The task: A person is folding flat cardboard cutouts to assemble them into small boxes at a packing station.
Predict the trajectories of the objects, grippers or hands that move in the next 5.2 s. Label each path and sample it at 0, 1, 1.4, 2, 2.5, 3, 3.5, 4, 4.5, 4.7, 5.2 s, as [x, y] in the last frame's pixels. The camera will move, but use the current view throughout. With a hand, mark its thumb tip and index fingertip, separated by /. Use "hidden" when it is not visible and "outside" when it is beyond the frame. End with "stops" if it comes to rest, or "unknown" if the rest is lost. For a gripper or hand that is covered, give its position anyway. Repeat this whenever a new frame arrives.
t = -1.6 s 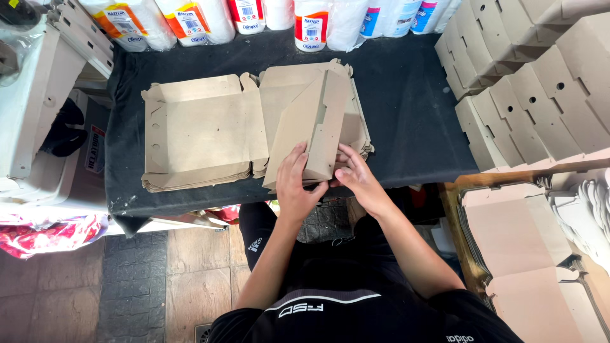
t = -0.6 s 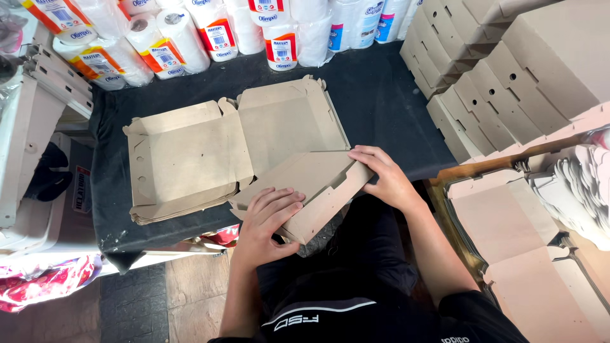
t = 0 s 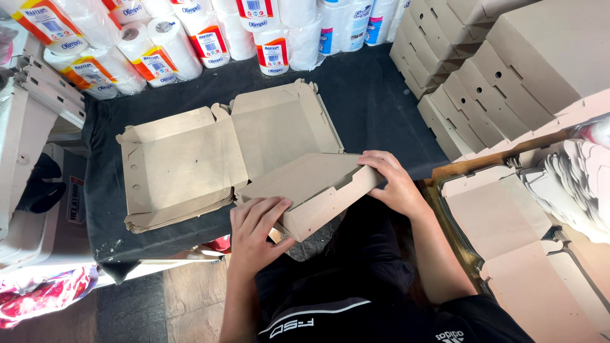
folded cardboard box: [310, 191] [316, 166] [327, 131] [354, 111] [417, 97] outside outside [605, 57] stops
left hand: [288, 226]/[289, 201] [289, 212]/[259, 191] [297, 201]/[266, 185] [348, 196]/[325, 169] [393, 198]/[384, 165] [389, 200]/[390, 171] [391, 209]/[394, 185] [365, 197]/[371, 189] [315, 179]/[315, 170] [302, 180]/[302, 171] [292, 166]/[291, 166]
right hand: [364, 186]/[359, 161] [372, 178]/[391, 142] [344, 208]/[348, 192] [369, 189]/[380, 168] [432, 173]/[440, 170] outside outside outside [481, 138]/[471, 136] [410, 148]/[402, 145] [350, 160]/[346, 154]

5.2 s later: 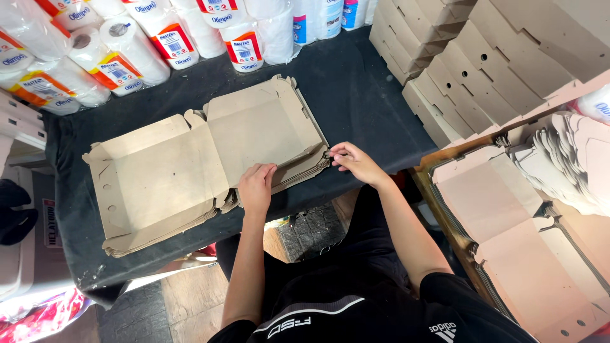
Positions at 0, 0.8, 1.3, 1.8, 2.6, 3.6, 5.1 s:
foldable cardboard box cutout: [212, 158] [220, 165] [222, 165] [222, 167] [233, 180] [231, 181] [251, 174]
left hand: [275, 168]/[275, 167] [270, 176]/[271, 175] [272, 171]/[273, 172] [280, 171]/[280, 173] [288, 206]/[289, 206] [285, 210]/[286, 209] [307, 184]/[310, 183]
right hand: [335, 156]/[331, 149] [336, 140]/[328, 132] [337, 141]/[329, 132] [314, 157]/[324, 135] [330, 113]/[331, 111] [320, 109]/[316, 113] [342, 149]/[335, 150]

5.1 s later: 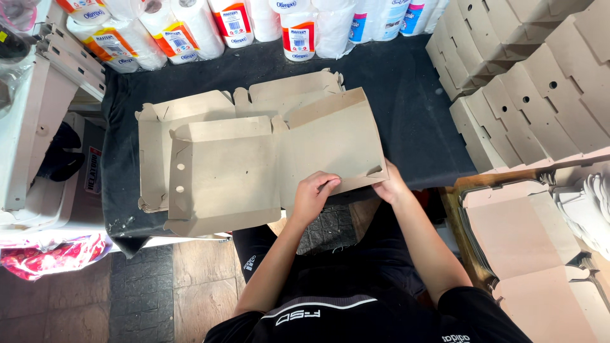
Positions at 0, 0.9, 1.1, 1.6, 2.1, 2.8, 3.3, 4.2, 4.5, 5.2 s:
foldable cardboard box cutout: [284, 160] [302, 155] [302, 155] [308, 149] [311, 151] [313, 153] [317, 149] [320, 150] [324, 145] [329, 130]
left hand: [339, 181]/[341, 180] [361, 187]/[371, 174] [354, 192]/[361, 176] [308, 217]/[307, 193] [289, 203]/[292, 201] [304, 194]/[301, 198] [305, 190]/[302, 194] [312, 187]/[309, 191] [308, 186]/[308, 176] [300, 164]/[294, 162]
right hand: [377, 154]/[369, 153] [336, 188]/[334, 182] [336, 183]/[336, 174] [348, 173]/[351, 160] [338, 179]/[339, 167] [325, 185]/[332, 170] [342, 171]/[342, 166] [337, 176]/[342, 169] [343, 168]/[345, 163] [342, 167]/[343, 157]

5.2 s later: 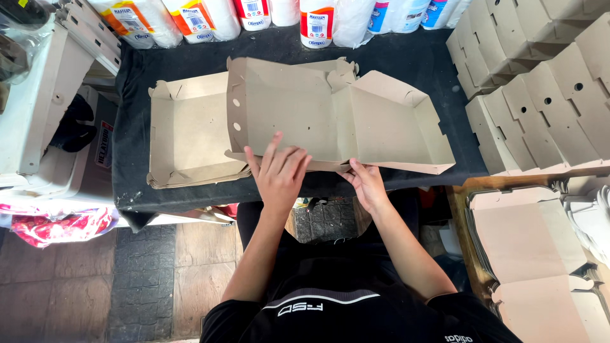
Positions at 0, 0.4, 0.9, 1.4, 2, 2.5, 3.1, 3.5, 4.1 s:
foldable cardboard box cutout: [341, 122] [359, 115] [362, 119] [340, 132] [350, 134] [365, 136] [376, 132] [376, 130] [375, 135]
left hand: [311, 153]/[304, 152] [326, 164]/[326, 161] [328, 165]/[328, 165] [274, 169]/[239, 159] [314, 161]/[310, 151] [335, 162]/[336, 151] [353, 172]/[341, 144] [357, 178]/[345, 148] [354, 184]/[343, 153]
right hand: [352, 160]/[353, 151] [346, 167]/[354, 152] [345, 171]/[351, 155] [349, 176]/[347, 167] [347, 179]/[331, 187] [349, 199]/[340, 195] [358, 178]/[357, 164] [366, 180]/[362, 175] [358, 184]/[358, 177]

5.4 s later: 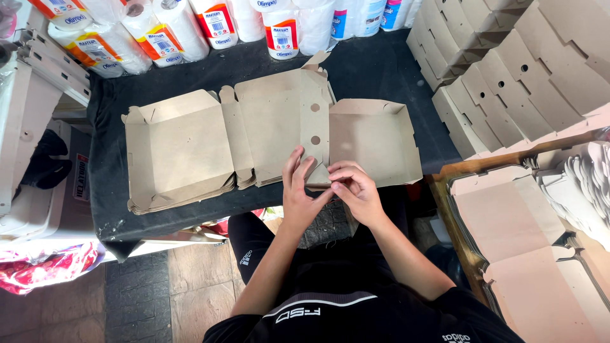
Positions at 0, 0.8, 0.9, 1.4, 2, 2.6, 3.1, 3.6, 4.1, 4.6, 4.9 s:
foldable cardboard box cutout: [345, 135] [346, 142] [346, 142] [349, 144] [344, 143] [340, 145] [329, 146] [324, 151] [322, 152] [326, 152] [332, 151]
left hand: [338, 183]/[312, 158] [340, 194]/[320, 175] [340, 195]/[321, 176] [341, 194]/[324, 176] [337, 189]/[318, 170] [327, 188]/[306, 170] [301, 186]/[276, 173] [281, 191]/[256, 180] [275, 192]/[251, 181] [289, 184]/[264, 171] [307, 183]/[285, 166]
right hand: [332, 184]/[330, 177] [352, 95]/[352, 79] [349, 81]/[350, 60] [347, 66]/[333, 53] [326, 87]/[329, 74] [335, 82]/[333, 71] [321, 113]/[324, 102] [318, 114]/[321, 108] [321, 115]/[317, 108] [327, 118]/[320, 117] [333, 116]/[324, 114]

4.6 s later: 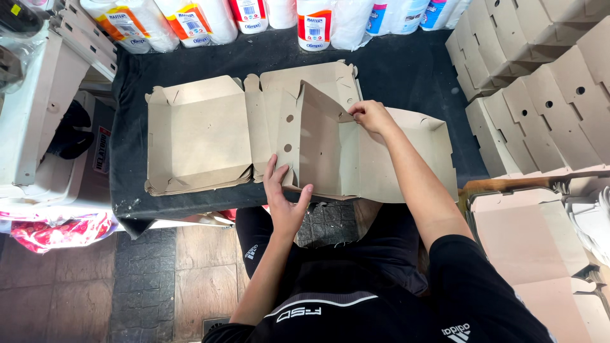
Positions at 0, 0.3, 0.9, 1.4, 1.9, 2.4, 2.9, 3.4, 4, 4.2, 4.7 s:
foldable cardboard box cutout: [351, 152] [358, 152] [364, 152] [364, 150] [370, 149] [379, 147] [394, 139] [381, 140] [340, 131] [342, 129] [334, 144]
left hand: [311, 184]/[287, 167] [330, 185]/[310, 165] [342, 181]/[323, 160] [333, 177]/[311, 158] [341, 176]/[317, 153] [351, 181]/[335, 154] [383, 195]/[389, 173] [384, 207]/[382, 176] [358, 188]/[326, 145] [336, 175]/[301, 144] [281, 163]/[270, 152]
right hand: [354, 115]/[347, 114] [360, 114]/[351, 111] [357, 119]/[352, 111] [377, 117]/[373, 104] [464, 149]/[470, 144] [480, 158]/[471, 148] [423, 163]/[430, 130] [400, 162]/[410, 130] [355, 172]/[354, 150] [338, 195]/[346, 164] [349, 201]/[342, 197]

